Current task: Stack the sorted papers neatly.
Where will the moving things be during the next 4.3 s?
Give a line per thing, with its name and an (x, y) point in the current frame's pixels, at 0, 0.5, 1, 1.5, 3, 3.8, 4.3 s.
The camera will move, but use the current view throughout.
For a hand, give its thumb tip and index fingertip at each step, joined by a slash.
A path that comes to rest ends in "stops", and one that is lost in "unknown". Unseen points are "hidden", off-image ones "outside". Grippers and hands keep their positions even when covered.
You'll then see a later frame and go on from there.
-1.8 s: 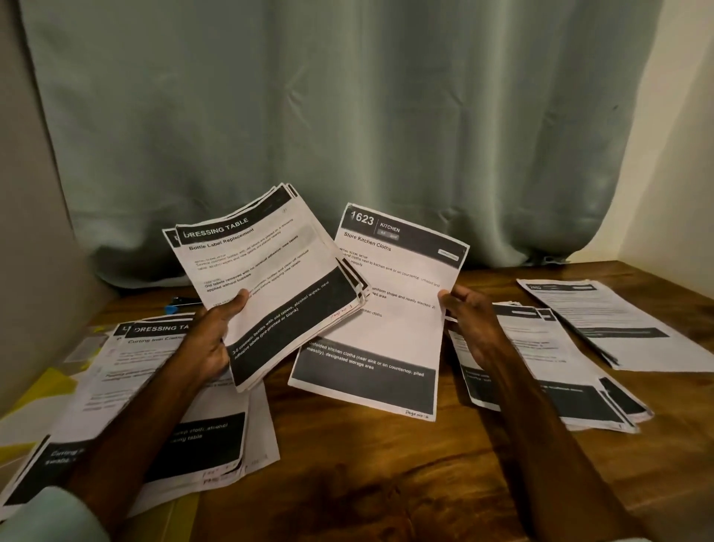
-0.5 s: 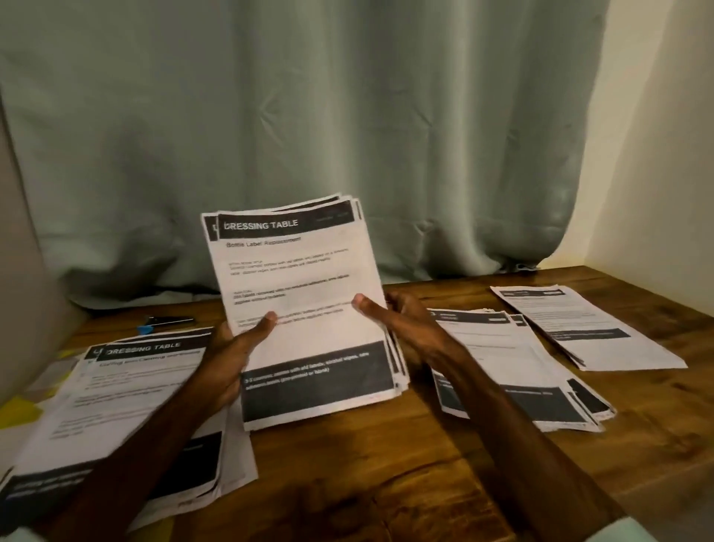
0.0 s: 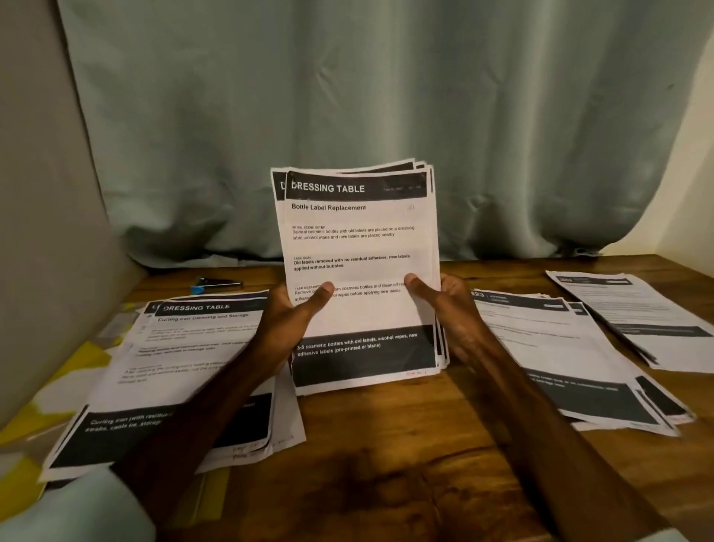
paper stack headed Dressing Table, Bottle Label Replacement: (360, 277) (374, 265) (385, 308) (382, 317) (391, 337) (383, 331) (386, 333)
left hand: (328, 288)/(325, 276) (334, 270)/(336, 263) (345, 223)/(306, 174) (421, 230)/(414, 189) (361, 309)/(357, 297) (353, 301)/(343, 290) (353, 304)/(345, 292)
right hand: (410, 276)/(406, 273) (424, 270)/(423, 258) (424, 265)/(431, 250) (421, 272)/(431, 263) (452, 248)/(461, 247) (432, 266)/(423, 256) (399, 287)/(441, 235)

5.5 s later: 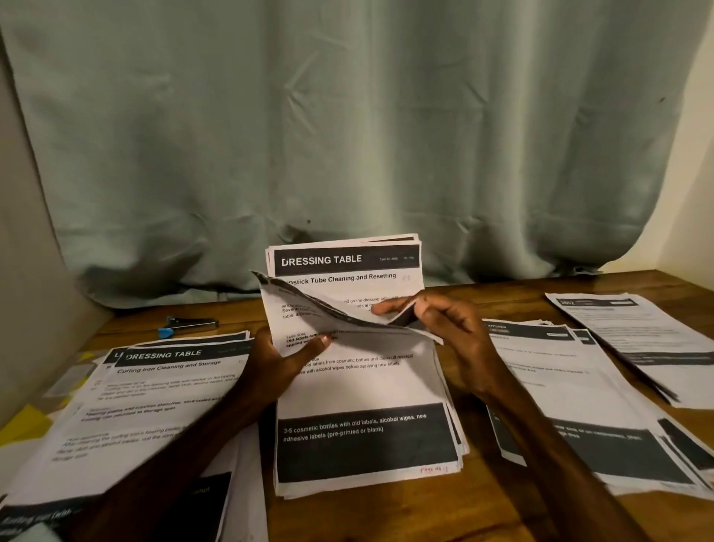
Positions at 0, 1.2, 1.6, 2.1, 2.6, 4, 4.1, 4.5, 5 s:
paper stack headed Dressing Table, Bottle Label Replacement: (360, 369) (368, 381) (369, 382) (360, 371) (357, 369) (364, 377) (364, 377) (362, 375) (356, 368)
left hand: (328, 339)/(305, 320) (333, 350)/(322, 326) (331, 353)/(325, 330) (325, 348)/(317, 327) (323, 347)/(299, 318) (330, 348)/(319, 331) (331, 347)/(319, 330) (331, 346)/(320, 328) (324, 342)/(310, 325)
right hand: (414, 304)/(389, 316) (430, 296)/(446, 281) (445, 287)/(448, 276) (430, 294)/(438, 290) (422, 299)/(397, 304) (422, 292)/(439, 281) (424, 294)/(440, 280) (426, 295)/(432, 290) (421, 306)/(405, 322)

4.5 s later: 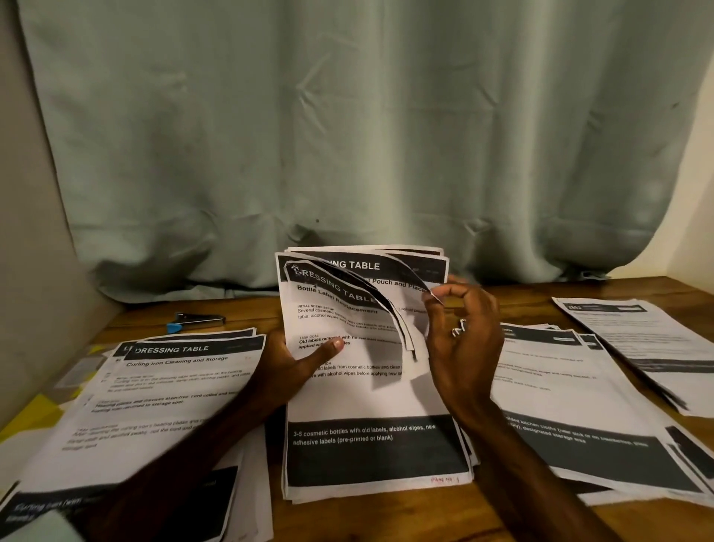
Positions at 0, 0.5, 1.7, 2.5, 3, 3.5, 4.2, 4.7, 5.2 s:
paper stack headed Dressing Table, Bottle Label Replacement: (368, 374) (363, 367) (367, 376) (367, 373) (370, 375) (367, 372) (363, 367) (367, 373) (363, 359)
left hand: (337, 344)/(327, 326) (331, 340)/(317, 324) (334, 346)/(326, 326) (334, 345)/(313, 317) (336, 345)/(325, 327) (335, 342)/(324, 323) (332, 340)/(315, 319) (334, 343)/(323, 319) (329, 336)/(323, 318)
right hand: (433, 296)/(440, 292) (430, 307)/(413, 322) (431, 296)/(439, 288) (416, 303)/(424, 300) (428, 297)/(441, 289) (429, 296)/(435, 291) (439, 296)/(416, 312) (421, 297)/(425, 288) (415, 298)/(417, 288)

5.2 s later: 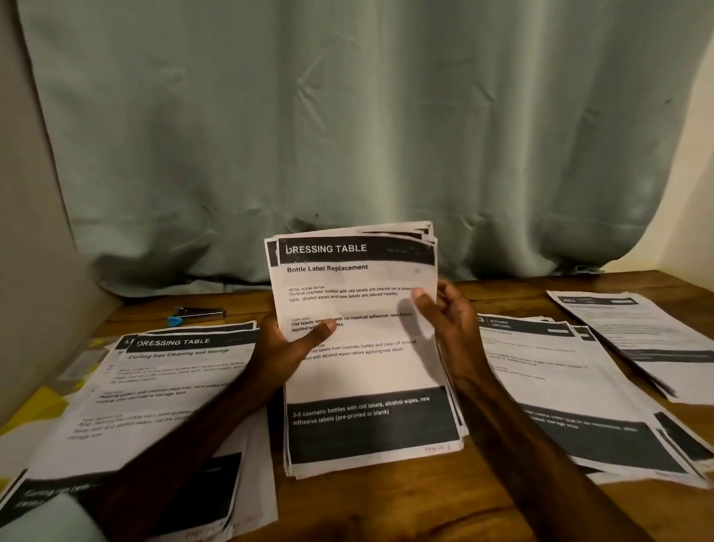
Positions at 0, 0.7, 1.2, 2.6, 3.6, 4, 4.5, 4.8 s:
paper stack headed Dressing Table, Bottle Label Replacement: (363, 350) (378, 264) (393, 317) (388, 312) (388, 312) (381, 304) stops
left hand: (329, 327)/(323, 310) (347, 260)/(326, 245) (355, 276)/(346, 267) (316, 164)/(337, 201) (333, 236)/(326, 230) (348, 338)/(343, 325) (348, 339)/(345, 332) (345, 346)/(342, 337)
right hand: (414, 290)/(415, 280) (427, 269)/(431, 250) (438, 291)/(448, 273) (473, 193)/(452, 194) (463, 214)/(455, 212) (427, 339)/(429, 321) (428, 347)/(429, 330) (428, 349)/(431, 332)

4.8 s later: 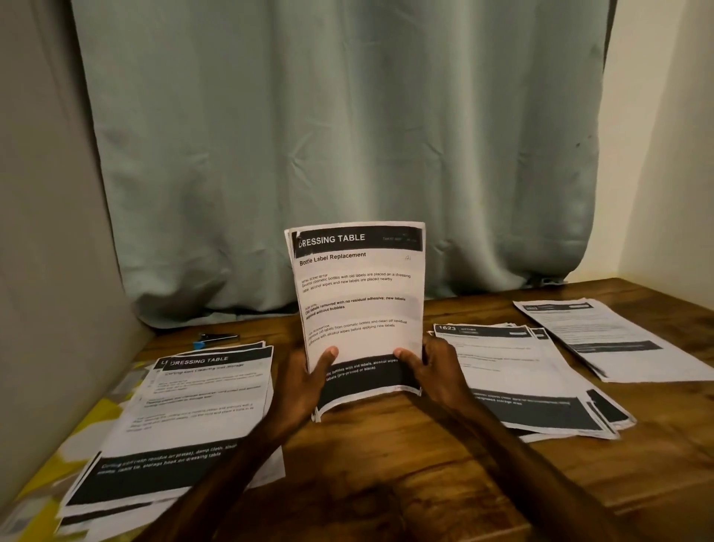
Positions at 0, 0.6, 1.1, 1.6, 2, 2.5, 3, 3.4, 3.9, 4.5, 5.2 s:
paper stack headed Dressing Table, Bottle Label Replacement: (360, 313) (372, 350) (367, 336) (363, 339) (359, 328) (353, 343) (350, 364) (340, 373) (348, 366) (384, 379) (405, 366)
left hand: (332, 348)/(330, 342) (339, 398)/(341, 392) (321, 382)/(329, 374) (315, 359)/(323, 362) (314, 359)/(324, 363) (311, 358)/(324, 362) (317, 384)/(323, 377) (311, 388)/(316, 379) (320, 374)/(326, 368) (353, 357)/(346, 346) (478, 371)/(460, 356)
right hand: (397, 348)/(401, 336) (411, 358)/(419, 356) (406, 355)/(414, 358) (395, 363)/(399, 367) (396, 352)/(398, 356) (398, 356)/(401, 357) (399, 364)/(405, 368) (403, 367)/(409, 364) (434, 353)/(438, 361) (497, 356)/(495, 361) (585, 363)/(587, 381)

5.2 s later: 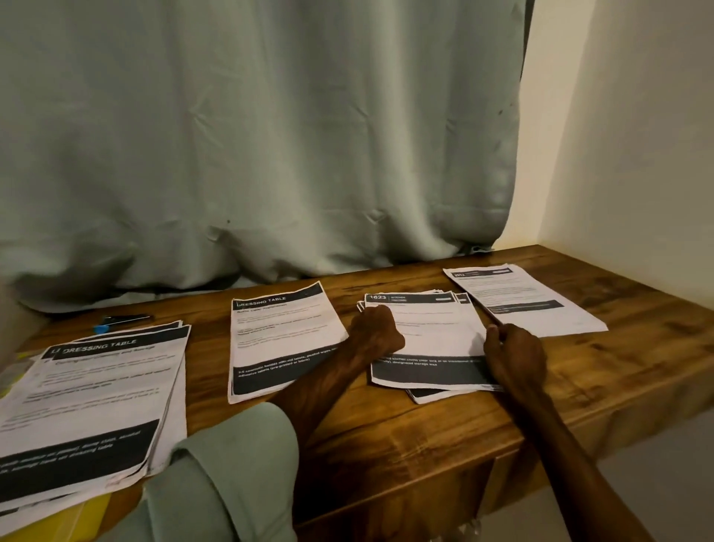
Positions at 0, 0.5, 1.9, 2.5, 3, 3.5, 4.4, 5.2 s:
printed sheet headed 1623 Kitchen: (430, 339) (440, 342) (394, 276) (450, 291) (450, 286) (447, 291) (449, 297) (350, 359)
stack of printed kitchen papers: (433, 343) (437, 345) (395, 276) (447, 288) (444, 286) (443, 292) (444, 295) (358, 353)
left hand: (399, 337)/(383, 323) (403, 332)/(388, 316) (356, 277)/(355, 272) (426, 271)/(409, 264) (408, 190)/(401, 204) (404, 186)/(406, 203) (409, 269)/(402, 258) (311, 342)/(312, 333)
right hand: (494, 322)/(496, 339) (509, 328)/(502, 334) (441, 288)/(442, 269) (486, 278)/(498, 262) (491, 238)/(502, 230) (531, 182)/(513, 205) (526, 165)/(512, 173) (401, 343)/(401, 340)

